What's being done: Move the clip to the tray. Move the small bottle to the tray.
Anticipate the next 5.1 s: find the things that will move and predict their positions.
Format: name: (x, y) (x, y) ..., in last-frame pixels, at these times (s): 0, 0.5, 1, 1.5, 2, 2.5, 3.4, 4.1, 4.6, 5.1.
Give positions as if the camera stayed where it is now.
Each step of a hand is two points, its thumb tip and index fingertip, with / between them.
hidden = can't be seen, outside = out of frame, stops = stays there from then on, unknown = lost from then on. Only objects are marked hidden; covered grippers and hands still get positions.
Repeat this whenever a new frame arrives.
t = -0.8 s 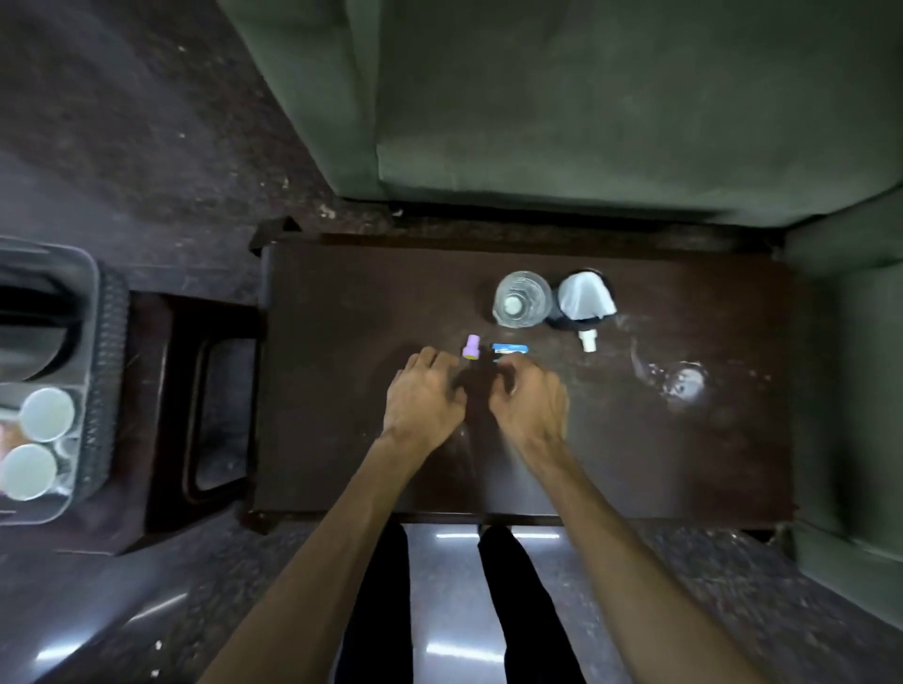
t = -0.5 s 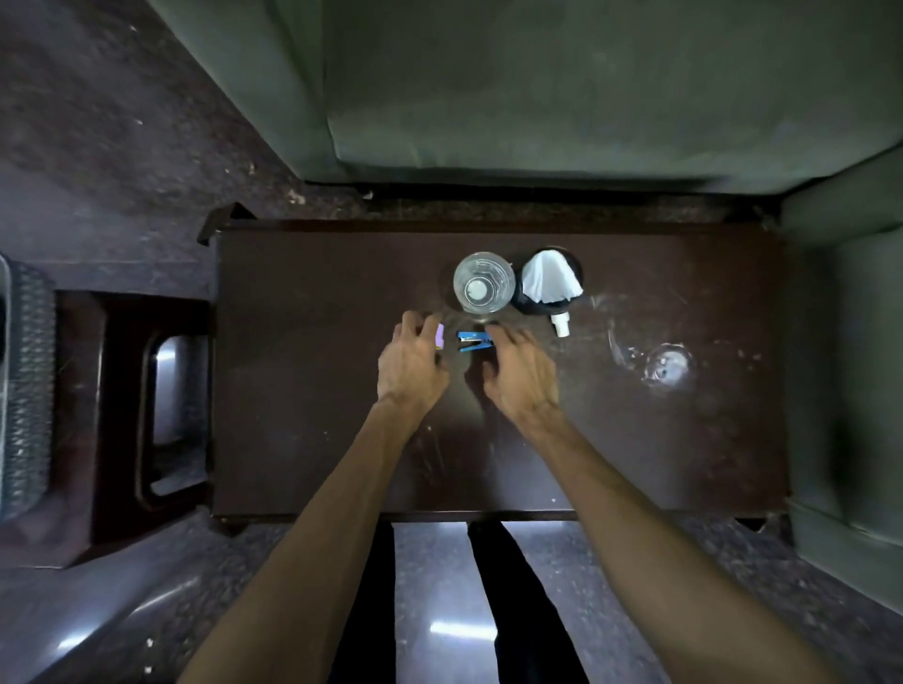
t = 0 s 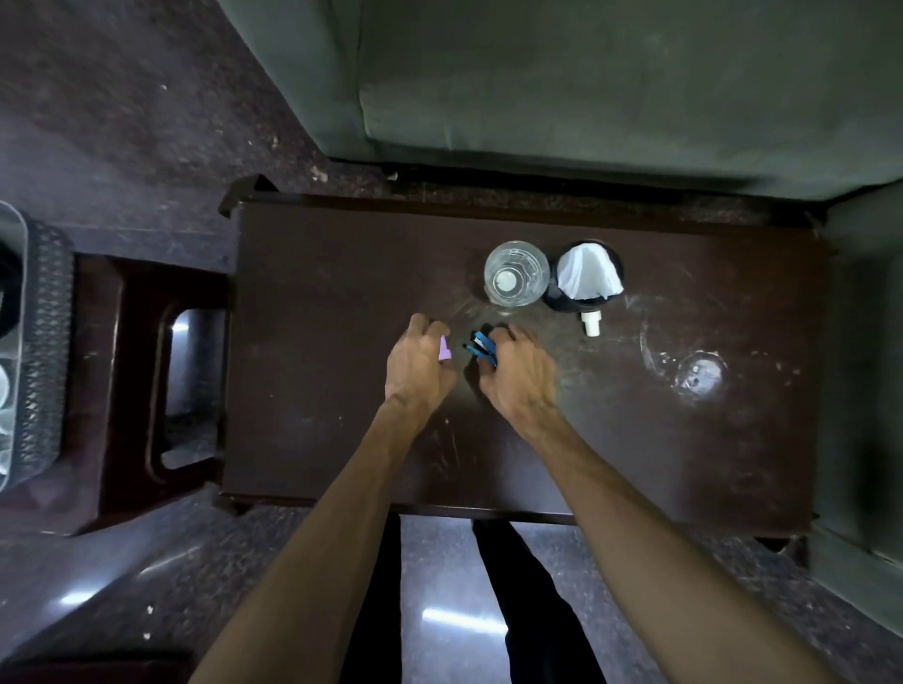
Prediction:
small purple-capped bottle: (444, 348) (200, 360) outside outside outside stops
blue clip: (481, 347) (230, 339) outside outside outside stops
small white bottle: (591, 323) (591, 323) (591, 323) (591, 323) (591, 323) (591, 323) (578, 336) (274, 346) outside outside
left hand: (439, 360)/(442, 339) (193, 353)/(191, 343) outside outside (51, 369)/(35, 353) (433, 376)/(433, 360) (542, 370)/(539, 354) (246, 379)/(255, 338) outside outside
right hand: (481, 358)/(492, 341) (221, 358)/(231, 331) outside outside (63, 345)/(75, 323) (458, 374)/(459, 356) (573, 338)/(579, 329) (262, 360)/(265, 331) outside outside

